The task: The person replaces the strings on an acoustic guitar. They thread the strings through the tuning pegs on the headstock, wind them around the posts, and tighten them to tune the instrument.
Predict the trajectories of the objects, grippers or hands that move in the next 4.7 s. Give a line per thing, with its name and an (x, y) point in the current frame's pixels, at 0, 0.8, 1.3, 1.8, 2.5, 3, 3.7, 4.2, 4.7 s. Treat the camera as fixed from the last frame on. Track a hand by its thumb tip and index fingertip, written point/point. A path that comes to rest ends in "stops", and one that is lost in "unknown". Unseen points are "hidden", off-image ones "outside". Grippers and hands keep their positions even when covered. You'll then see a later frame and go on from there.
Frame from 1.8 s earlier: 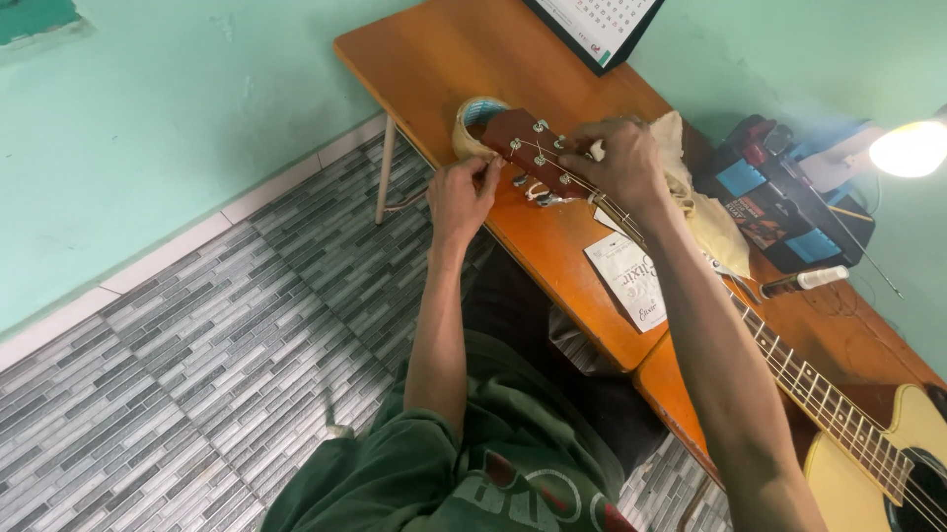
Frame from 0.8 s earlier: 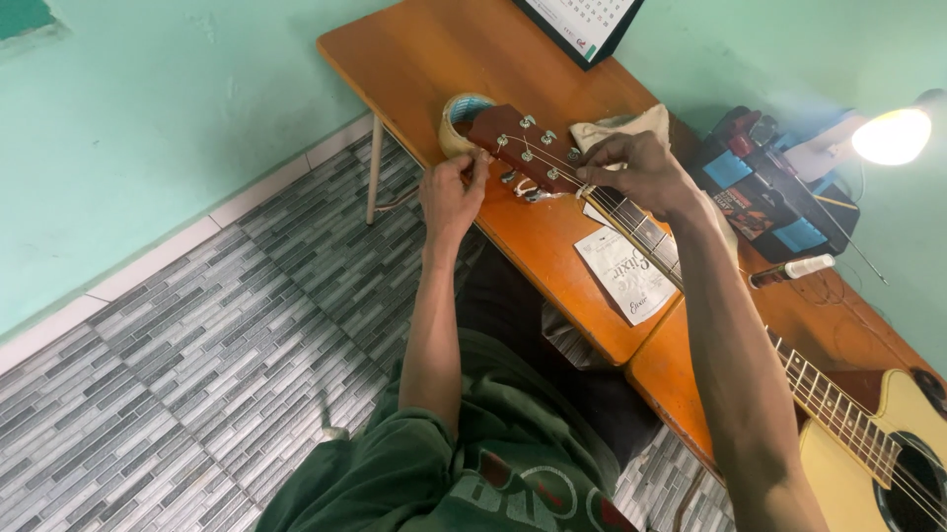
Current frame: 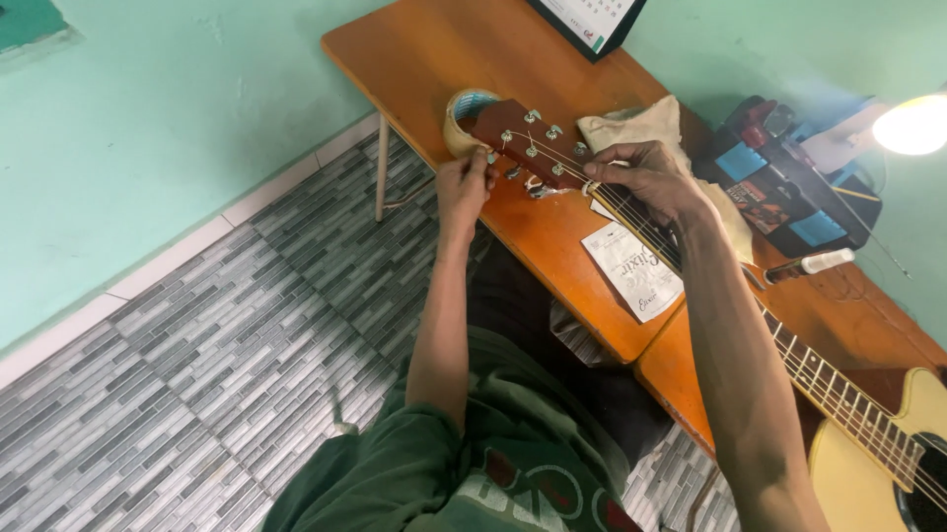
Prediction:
bronze guitar string: (550, 151) (537, 144) (532, 139) (534, 140) (545, 144) (553, 146) (547, 152) (537, 142) (547, 147)
left hand: (481, 151)/(500, 176) (492, 141)/(484, 139) (514, 152)/(522, 139) (503, 164)/(535, 136) (483, 140)/(524, 140) (505, 161)/(541, 162) (485, 160)/(504, 134) (432, 163)/(451, 157) (545, 140)/(526, 159)
right hand: (580, 172)/(590, 169) (552, 146)/(543, 126) (553, 142)/(529, 135) (550, 147)/(526, 136) (572, 130)/(546, 102) (575, 131)/(552, 111) (574, 133)/(550, 119) (563, 139)/(538, 135) (575, 143)/(550, 149)

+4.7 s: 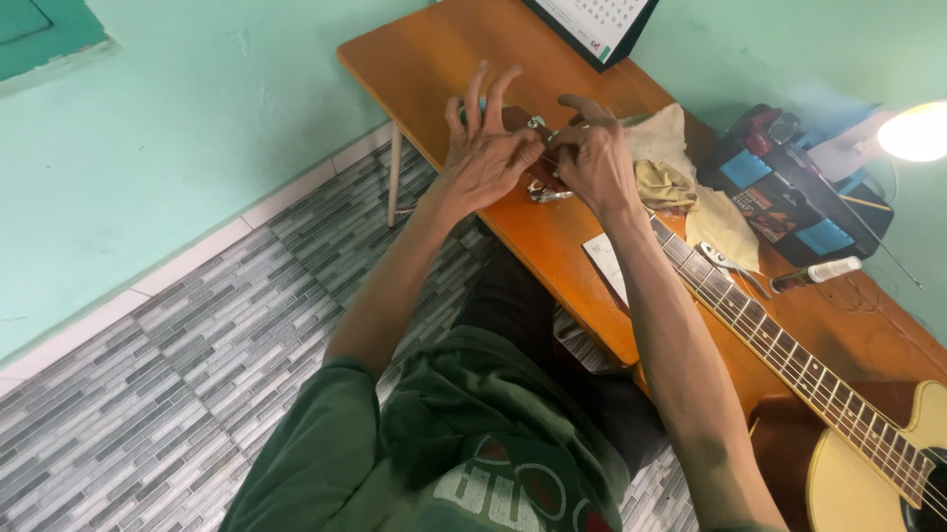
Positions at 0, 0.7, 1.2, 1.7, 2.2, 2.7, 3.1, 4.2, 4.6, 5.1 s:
left hand: (544, 142)/(528, 163) (473, 135)/(468, 129) (500, 167)/(478, 163) (504, 158)/(481, 169) (488, 152)/(495, 181) (481, 157)/(485, 168) (498, 161)/(480, 171) (492, 156)/(476, 162) (480, 153)/(490, 171) (481, 154)/(491, 170)
right hand: (575, 147)/(550, 153) (566, 150)/(547, 154) (565, 153)/(549, 161) (557, 150)/(546, 159) stops

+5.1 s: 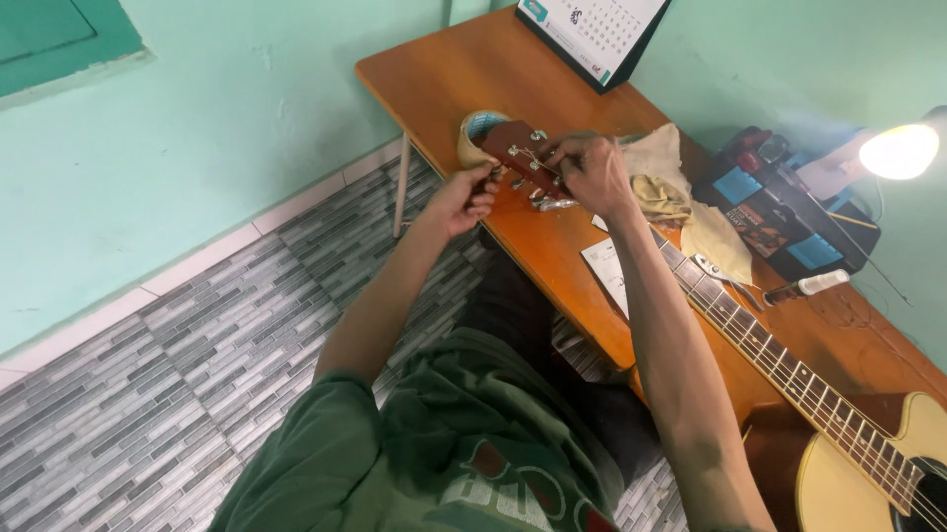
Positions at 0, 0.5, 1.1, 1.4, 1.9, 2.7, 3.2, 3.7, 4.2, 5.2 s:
left hand: (492, 164)/(501, 179) (489, 164)/(495, 177) (503, 171)/(499, 170) (501, 170)/(499, 173) (498, 164)/(500, 190) (494, 162)/(487, 191) (486, 166)/(484, 179) (499, 177)/(490, 165) (503, 176)/(485, 173) (497, 179)/(496, 161)
right hand: (562, 161)/(542, 167) (558, 161)/(537, 167) (618, 204)/(625, 199) (623, 235)/(638, 233) (588, 224)/(619, 162) (583, 216)/(617, 170) (579, 202)/(617, 175) (617, 233)/(608, 220) (649, 275)/(656, 256) (542, 236)/(601, 197)

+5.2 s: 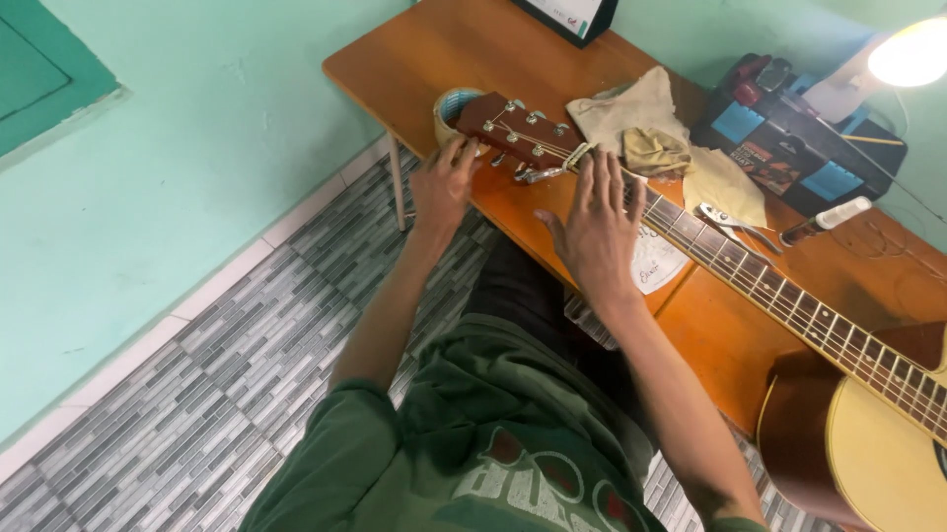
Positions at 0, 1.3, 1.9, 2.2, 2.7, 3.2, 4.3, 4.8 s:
thin guitar string: hidden hidden hidden hidden hidden hidden outside (912, 317)
left hand: (480, 158)/(475, 140) (502, 158)/(508, 185) (518, 166)/(529, 180) (485, 149)/(473, 175) (485, 148)/(465, 157) (481, 160)/(475, 138) (780, 330)/(814, 302) (756, 339)/(819, 302)
right hand: (530, 211)/(586, 160) (590, 251)/(639, 197) (592, 256)/(639, 197) (590, 253)/(635, 194) (587, 253)/(634, 191) (663, 303)/(698, 252) outside outside

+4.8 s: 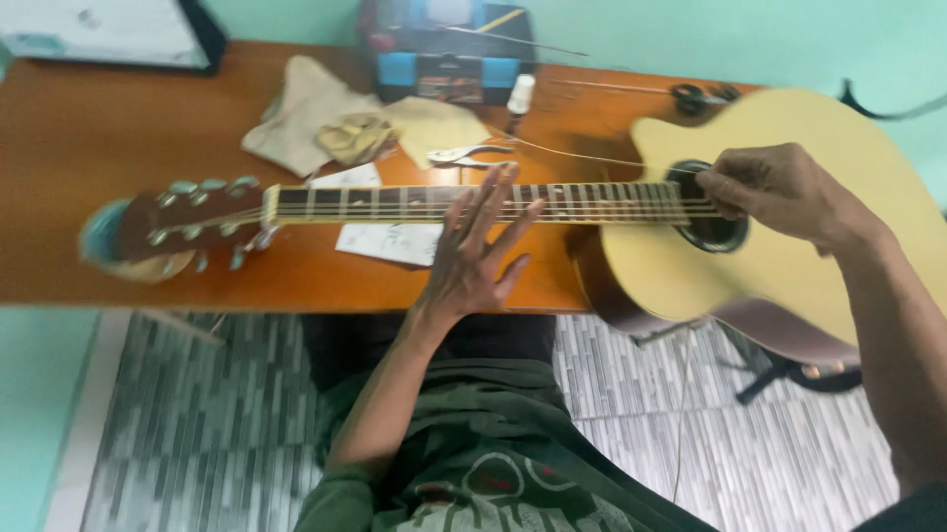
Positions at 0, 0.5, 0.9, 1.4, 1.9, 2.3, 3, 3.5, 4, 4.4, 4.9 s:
thin guitar string: (607, 160) (322, 150) (180, 125) (128, 179) (167, 194) (138, 226) (165, 221) (186, 251) (217, 257) (224, 262) (231, 261)
left hand: (531, 254)/(540, 204) (460, 252)/(467, 227) (359, 282)/(360, 252) (109, 197)/(116, 184) (142, 185)/(156, 189) (75, 209)/(101, 200) (160, 214)/(163, 208) (149, 208)/(150, 200) (167, 202)/(173, 207) (173, 212)/(176, 215) (169, 205)/(173, 204)
right hand: (704, 179)/(732, 215) (312, 149)/(334, 169) (191, 132)/(202, 157) (169, 175)/(202, 195) (189, 203)/(182, 190) (191, 234)/(178, 229) (163, 202)/(157, 200) (191, 196)/(169, 192) (186, 178)/(181, 175) (188, 186)/(190, 182) (194, 189)/(195, 184)

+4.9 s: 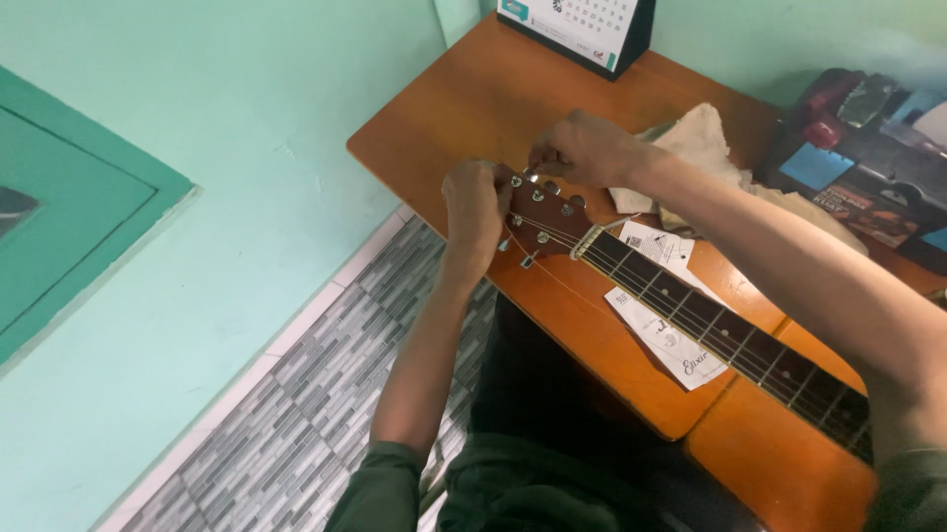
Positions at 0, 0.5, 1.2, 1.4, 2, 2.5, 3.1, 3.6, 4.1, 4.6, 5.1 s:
thin guitar string: (518, 244) (512, 242) (513, 200) stops
silver tuning peg: (530, 176) (533, 160) (533, 156) (535, 160) (536, 155) (538, 157) (533, 161) (532, 162) (531, 164) (529, 168) (531, 160)
left hand: (512, 179)/(514, 179) (516, 177)/(514, 187) (486, 209)/(509, 191) (498, 207)/(517, 196) (514, 201)/(519, 193) (518, 187)/(522, 176) stops
right hand: (534, 174)/(537, 169) (522, 174)/(519, 172) (529, 176)/(525, 168) (532, 179)/(528, 165) (533, 172)/(531, 167) (536, 175)/(530, 172) (537, 179)/(526, 167) (532, 174)/(522, 169) (526, 180)/(526, 175) (528, 177)/(538, 196) (530, 184)/(520, 169)

